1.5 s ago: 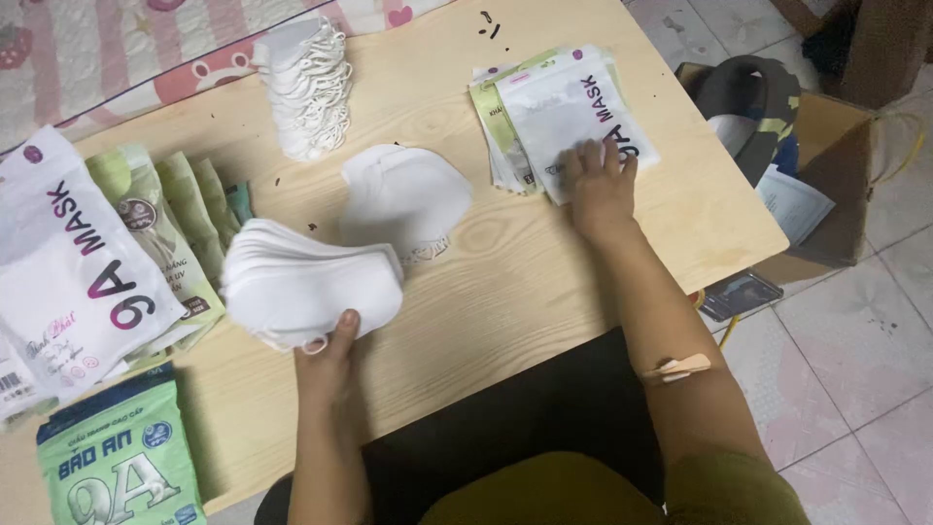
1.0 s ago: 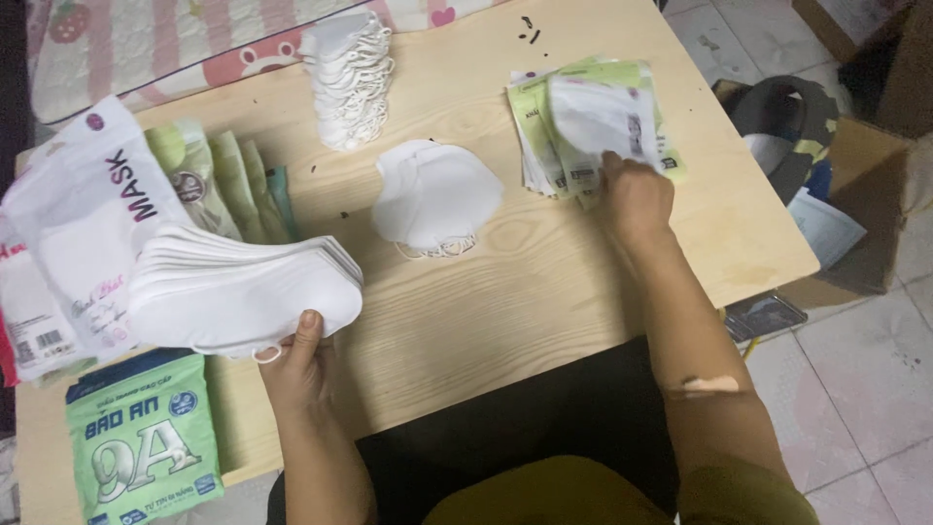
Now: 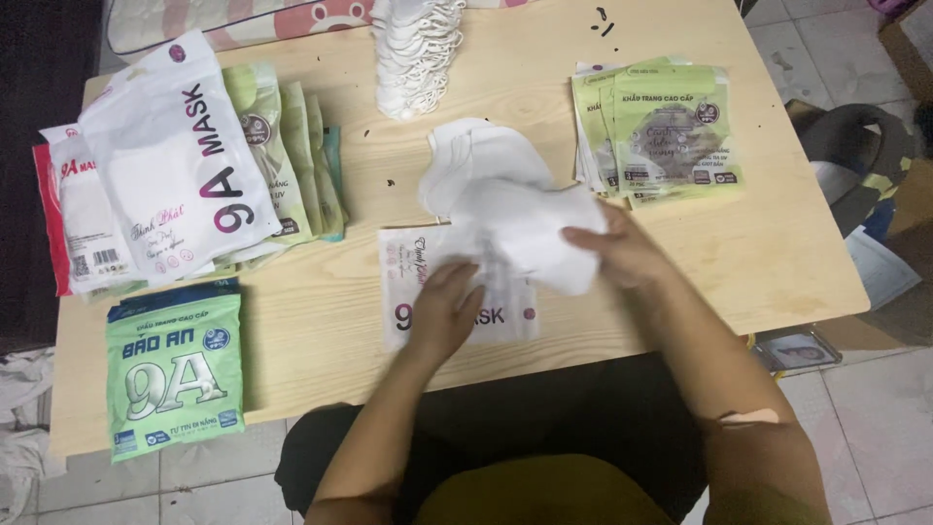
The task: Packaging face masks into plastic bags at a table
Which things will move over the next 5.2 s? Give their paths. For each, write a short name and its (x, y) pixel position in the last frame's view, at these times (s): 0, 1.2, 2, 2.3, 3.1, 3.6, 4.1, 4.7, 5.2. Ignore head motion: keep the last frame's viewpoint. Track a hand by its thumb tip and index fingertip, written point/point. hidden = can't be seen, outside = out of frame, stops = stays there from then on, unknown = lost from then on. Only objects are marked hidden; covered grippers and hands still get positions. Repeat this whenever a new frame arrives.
thick stack of white face masks: (528, 236) (574, 268) (531, 302) (522, 287) (515, 297) (461, 295) (489, 295) (475, 276) (506, 312)
white 9A MASK plastic bag: (458, 286) (422, 277) (424, 293) (426, 301) (437, 298) (443, 306) (484, 302) (486, 287) (501, 290)
left hand: (477, 290)/(477, 266) (474, 284)/(457, 242) (484, 292)/(484, 266) (486, 291)/(486, 262) (493, 296)/(494, 261) (513, 310)/(518, 290) (474, 271)/(457, 239) (524, 320)/(522, 272) (456, 294)/(468, 288)
right hand: (565, 231)/(557, 206) (587, 256)/(585, 238) (550, 292)/(533, 285) (521, 270)/(502, 242) (526, 302)/(510, 273) (503, 321)/(494, 321) (532, 285)/(522, 268) (535, 247)/(536, 222) (546, 281)/(538, 242)

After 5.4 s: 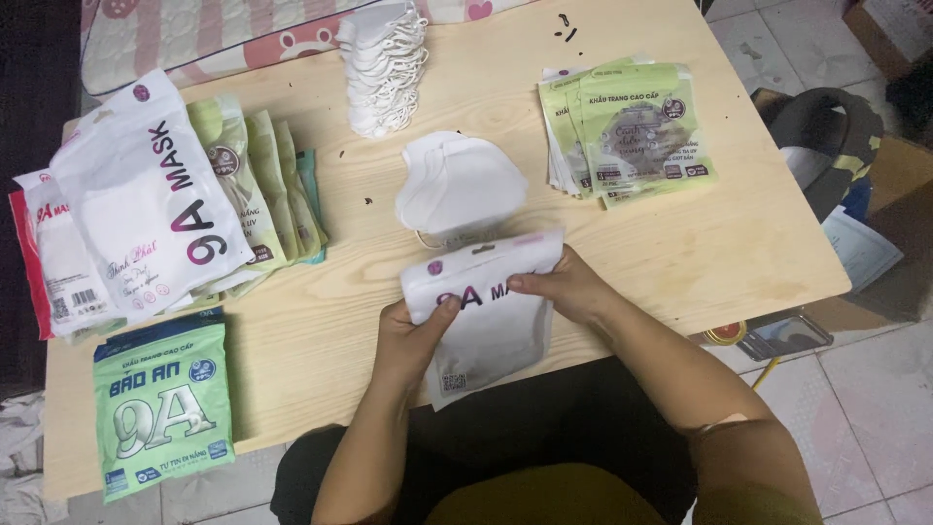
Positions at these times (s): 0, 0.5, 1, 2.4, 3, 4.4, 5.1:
thick stack of white face masks: (490, 332) (492, 313) (513, 274) (141, 428) (97, 433) stops
white 9A MASK plastic bag: (485, 312) (493, 292) (522, 244) (139, 415) (101, 421) stops
white folded face mask bunch: hidden hidden hidden hidden hidden (460, 194) (461, 289)
left hand: (457, 302)/(456, 297) (447, 290)/(444, 280) (457, 300)/(457, 290) (124, 458)/(117, 469) (222, 418)/(96, 434) (420, 288)/(411, 270) (425, 281)/(436, 270)
right hand: (503, 286)/(501, 257) (518, 255)/(520, 234) (551, 215)/(557, 198) (514, 266)/(499, 255) (505, 280)/(493, 264) (460, 213)/(489, 148) (466, 310)/(469, 268)

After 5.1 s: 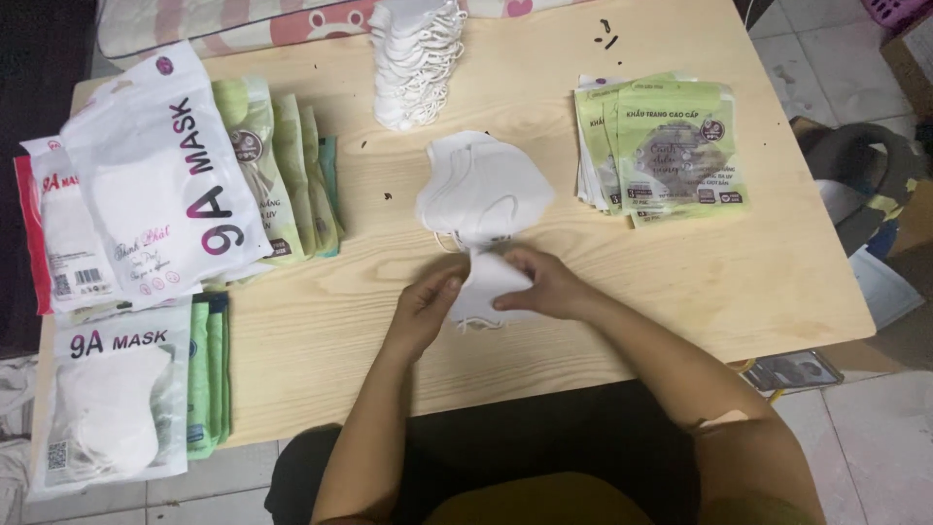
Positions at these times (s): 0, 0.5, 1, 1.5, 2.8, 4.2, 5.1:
white folded face mask bunch: (488, 289) (479, 306) (474, 319) (476, 317) (472, 317) (463, 313) (454, 316)
white folded face mask: (499, 193) (499, 193) (499, 193) (499, 193) (500, 210) (466, 312) hidden
white folded face mask: hidden hidden hidden hidden hidden (482, 206) (483, 307)
left hand: (454, 278)/(464, 268) (457, 280)/(477, 273) (448, 285)/(459, 277) (455, 289)/(473, 281) (449, 296)/(463, 293) (439, 285)/(452, 287) (431, 285)/(445, 285)
right hand: (492, 312)/(498, 268) (487, 313)/(494, 270) (488, 294)/(493, 288) (496, 288)/(501, 282) (524, 187)/(537, 179) (498, 205)/(517, 161) (483, 276)/(482, 259)

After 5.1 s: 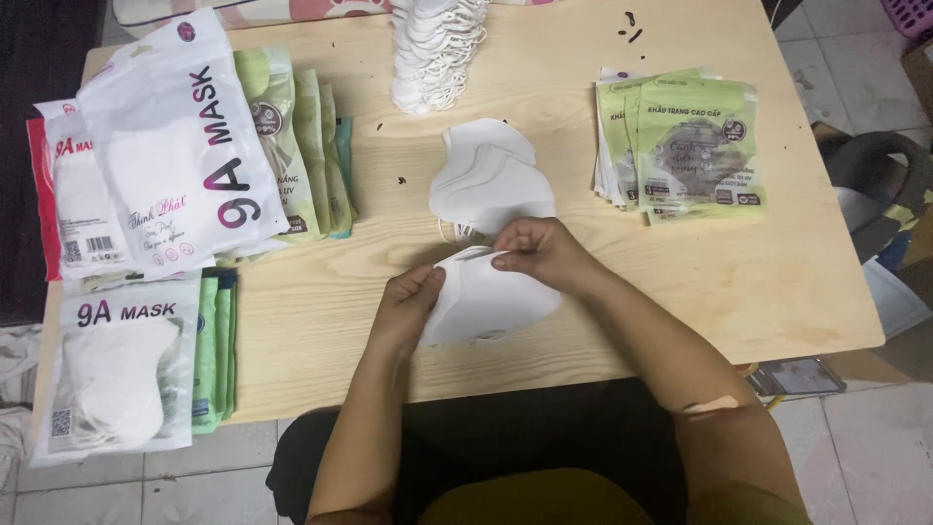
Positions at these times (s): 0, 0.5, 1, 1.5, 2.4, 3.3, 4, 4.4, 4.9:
white folded face mask: (493, 296) (484, 308) (490, 316) (483, 312) (473, 303) hidden hidden hidden hidden
white folded face mask: (499, 195) (499, 195) (499, 195) (499, 195) (498, 204) (477, 295) (482, 289) (478, 305) (471, 302)
left hand: (442, 271)/(456, 272) (458, 273)/(470, 280) (448, 273)/(460, 274) (462, 283)/(469, 276) (445, 280)/(451, 269) (432, 274)/(441, 268) (433, 272)/(443, 269) (448, 277)/(455, 269) (439, 285)/(444, 276)
right hand: (495, 265)/(495, 248) (483, 270)/(485, 255) (484, 277)/(486, 264) (481, 273)/(480, 263) (526, 212)/(548, 169) (489, 269)/(490, 249) (496, 256)/(496, 240) (479, 273)/(482, 261) (503, 205)/(516, 177)

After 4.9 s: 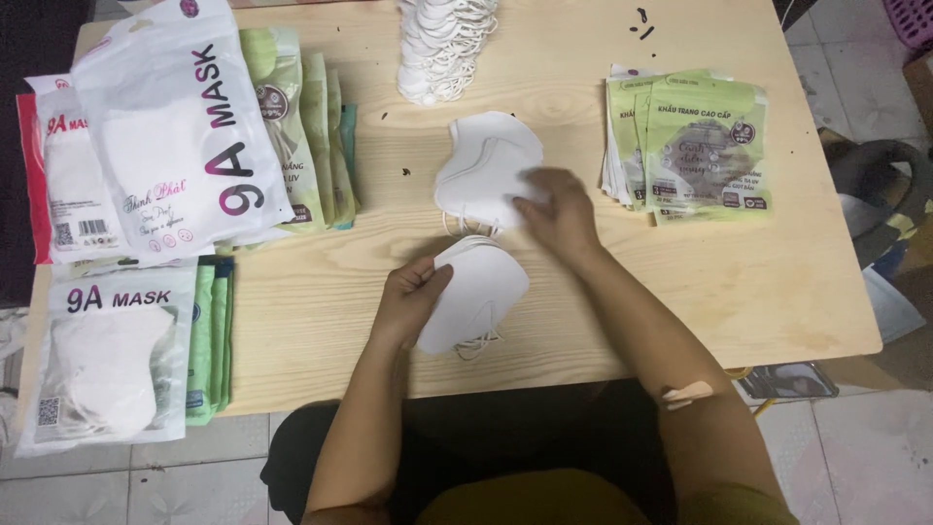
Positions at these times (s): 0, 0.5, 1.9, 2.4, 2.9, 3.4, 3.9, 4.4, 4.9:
white folded face mask: (490, 181) (500, 182) (499, 288) (485, 301) (480, 295) (486, 308) (491, 302) stops
left hand: (442, 277)/(447, 268) (448, 265)/(455, 255) (452, 267)/(458, 262) (469, 273)/(470, 264) (449, 264)/(452, 260) (459, 275)/(445, 290) (457, 277)/(457, 269) (459, 272)/(461, 269) (468, 264)/(470, 260)
right hand: (511, 199)/(524, 171) (544, 170)/(551, 162) (519, 249)/(521, 240) (501, 268)/(502, 261) (602, 253)/(558, 260) (602, 216)/(580, 207) (540, 186)/(529, 173) (519, 192)/(544, 159) (526, 187)/(535, 174)

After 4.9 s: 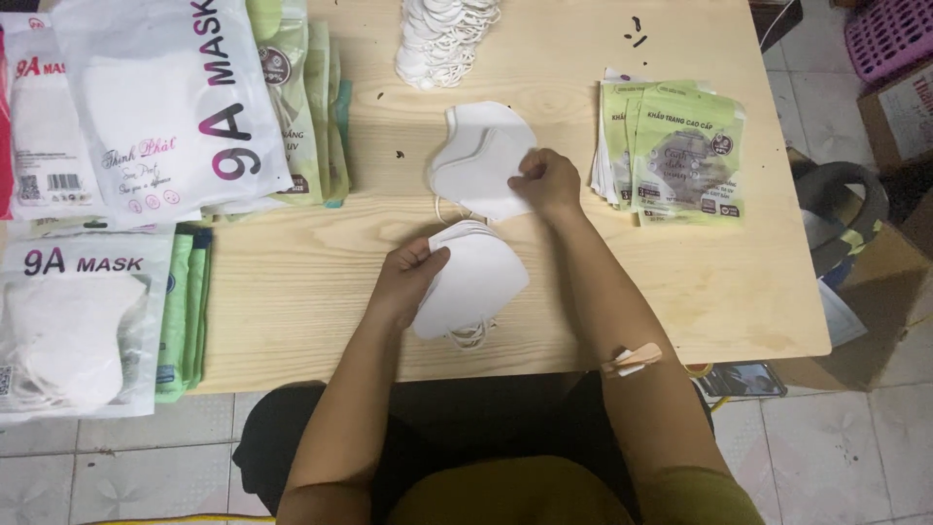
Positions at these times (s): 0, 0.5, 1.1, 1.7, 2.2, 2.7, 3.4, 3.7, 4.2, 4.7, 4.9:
white folded face mask bunch: (469, 280) (467, 281) (465, 284) (450, 281) (455, 282) (461, 284) (474, 280) (471, 280) (461, 278) (470, 282) (472, 280)
white folded face mask: (485, 175) (487, 179) (533, 198) (532, 265) (472, 281) (470, 285) (479, 281) (475, 281) (463, 281) hidden hidden
white folded face mask: hidden hidden hidden (526, 196) (526, 196) (526, 196) (520, 203) (520, 203) (551, 243) (488, 286) (480, 283)
left hand: (454, 250)/(456, 246) (445, 254)/(448, 251) (438, 259)/(441, 256) (431, 256)/(434, 253) (449, 250)/(454, 239) (452, 255)/(458, 249) (456, 258)/(458, 244) (454, 257)/(457, 244) (447, 256)/(449, 243) (464, 260)/(461, 246) (461, 254)/(457, 245)
right hand: (514, 179)/(524, 166) (521, 168)/(533, 160) (583, 173)/(586, 167) (545, 234)/(544, 215) (483, 251)/(484, 225) (480, 253)/(483, 228) (533, 194)/(550, 167) (535, 210)/(562, 162) (569, 210)/(567, 195) (489, 252)/(490, 244) (490, 235)/(489, 225)

